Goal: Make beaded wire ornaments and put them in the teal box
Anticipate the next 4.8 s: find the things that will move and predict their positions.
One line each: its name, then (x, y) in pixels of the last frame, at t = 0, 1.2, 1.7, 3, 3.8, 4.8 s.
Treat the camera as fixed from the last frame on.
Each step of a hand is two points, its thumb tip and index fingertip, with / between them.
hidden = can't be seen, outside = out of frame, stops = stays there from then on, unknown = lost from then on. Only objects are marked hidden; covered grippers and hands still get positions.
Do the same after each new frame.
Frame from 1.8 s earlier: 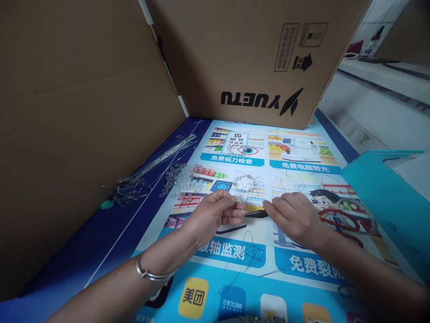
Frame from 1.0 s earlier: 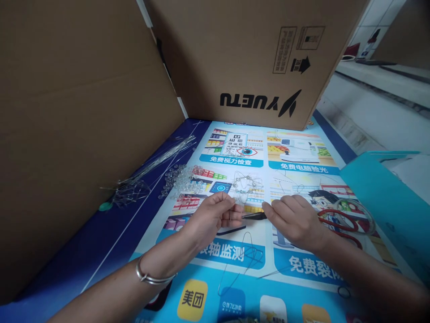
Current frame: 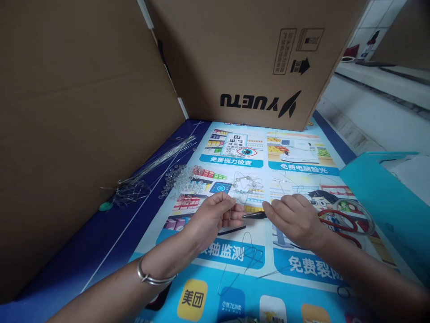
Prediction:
yellow-handled pliers: (263, 214) (266, 212) (254, 222) (254, 221) (257, 223) (262, 216)
short thin wire piece: (230, 214) (236, 203) (233, 217) (239, 213) (240, 216) hidden
left hand: (235, 198)/(235, 205) (234, 195)/(237, 195) (238, 200)/(238, 207) (237, 203)/(240, 207) (234, 205)/(238, 205) (212, 285)/(218, 285)
right hand: (273, 213)/(265, 208) (269, 213)/(264, 206) (265, 220)/(255, 214) (261, 220)/(257, 216) (255, 229)/(254, 224) (259, 220)/(256, 211)

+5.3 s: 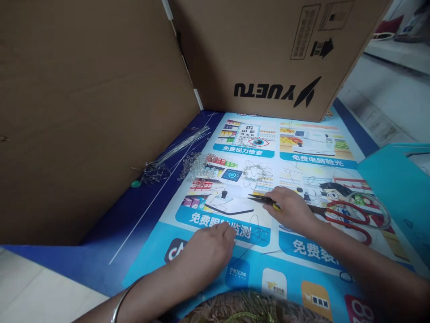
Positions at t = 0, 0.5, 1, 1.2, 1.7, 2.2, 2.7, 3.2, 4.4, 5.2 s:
yellow-handled pliers: (270, 202) (270, 202) (270, 213) (263, 230) (256, 240) (274, 210) (299, 205) (302, 205) (298, 206) (302, 207)
long bent wire scrap: (254, 233) (254, 233) (250, 235) (248, 238) (245, 241) (261, 219) (281, 210) stops
left hand: (226, 242)/(228, 244) (226, 266)/(233, 267) (226, 235)/(227, 241) (227, 251)/(228, 246) (236, 246)/(230, 244) (254, 223)/(252, 220) (272, 210)/(273, 212) (248, 219)/(250, 207) (193, 211)/(196, 204) (277, 211)/(275, 212)
right hand: (267, 204)/(264, 197) (267, 205)/(264, 197) (270, 217)/(268, 212) (273, 228)/(273, 231) (267, 233)/(268, 237) (286, 209)/(285, 212) (312, 204)/(311, 208) (315, 204)/(311, 206) (311, 205)/(303, 206) (314, 209)/(309, 208)

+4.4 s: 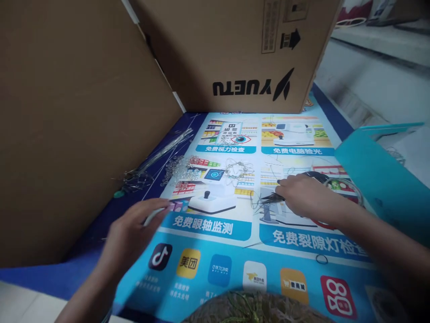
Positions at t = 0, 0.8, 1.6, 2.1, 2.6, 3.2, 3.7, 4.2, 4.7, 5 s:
yellow-handled pliers: (277, 197) (280, 198) (282, 200) (282, 199) (281, 200) (279, 198) (266, 199) (251, 197) (245, 196) (253, 195)
long bent wire scrap: (259, 203) (263, 201) (252, 214) hidden hidden hidden hidden hidden hidden hidden
thin silver wire pin: (252, 245) (252, 245) (252, 245) (252, 245) (252, 245) (260, 233) (267, 222) (231, 195) (239, 198) (240, 202)
left hand: (170, 213)/(174, 206) (255, 204)/(254, 206) (242, 217)/(242, 221) unknown
right hand: (288, 195)/(282, 197) (291, 198)/(287, 198) (292, 201)/(290, 201) (289, 201)/(289, 201) (287, 201)/(287, 200) (282, 202)/(284, 198) (270, 204)/(273, 200) (253, 204)/(256, 196) (248, 199)/(244, 186) (253, 204)/(250, 205)

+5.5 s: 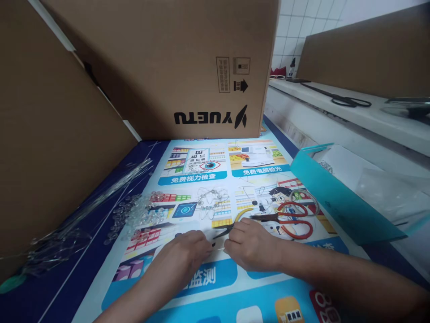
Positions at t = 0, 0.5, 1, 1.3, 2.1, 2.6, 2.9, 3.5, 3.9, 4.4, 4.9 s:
yellow-handled pliers: (235, 224) (235, 224) (235, 224) (225, 223) (231, 224) (233, 223) stops
left hand: (208, 249)/(208, 258) (208, 254)/(209, 261) (208, 253)/(208, 258) (210, 251)/(211, 254) (210, 252)/(212, 254) (209, 256)/(211, 257) (209, 258)/(209, 259) (193, 223)/(200, 216) (191, 206)/(198, 203) (194, 208)/(201, 201) (195, 209)/(202, 201)
right hand: (232, 247)/(235, 250) (231, 250)/(236, 252) (229, 251)/(230, 248) (233, 231)/(228, 227) (233, 229)/(233, 222) (233, 226)/(236, 224) (234, 224)/(235, 223) (214, 194)/(217, 197) (210, 195)/(213, 198) (209, 196)/(213, 198) (212, 187)/(210, 188)

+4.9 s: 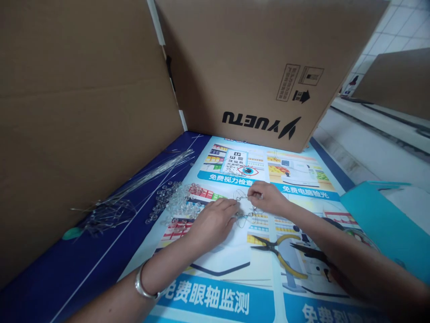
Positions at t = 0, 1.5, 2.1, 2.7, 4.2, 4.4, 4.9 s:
right hand: (253, 198)/(251, 199) (266, 221)/(257, 218) (265, 225)/(259, 224) (263, 212)/(260, 213) (252, 207)/(252, 208) (257, 200)/(255, 201) (257, 196)/(254, 190)

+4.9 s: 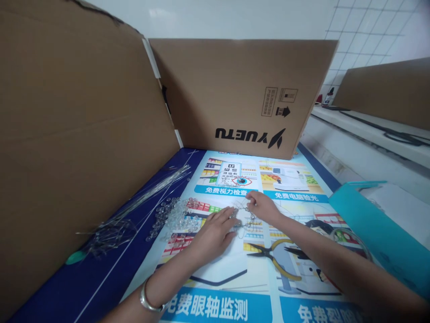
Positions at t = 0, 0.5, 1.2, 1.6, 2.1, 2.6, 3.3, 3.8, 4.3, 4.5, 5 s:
left hand: (234, 233)/(241, 223) (234, 235)/(241, 222) (232, 232)/(241, 220) (228, 229)/(237, 216) (227, 225)/(234, 212) (235, 219)/(246, 209) (236, 226)/(240, 209) (235, 225)/(241, 211) (235, 226)/(238, 211) (237, 228)/(238, 214) (236, 227)/(238, 215)
right hand: (251, 204)/(247, 199) (250, 204)/(245, 202) (251, 219)/(248, 207) (255, 228)/(252, 214) (255, 228)/(253, 214) (255, 229)/(252, 212) (255, 228)/(252, 212) (250, 212)/(251, 216) (245, 217)/(246, 222) (248, 213)/(248, 215) (248, 204)/(248, 205)

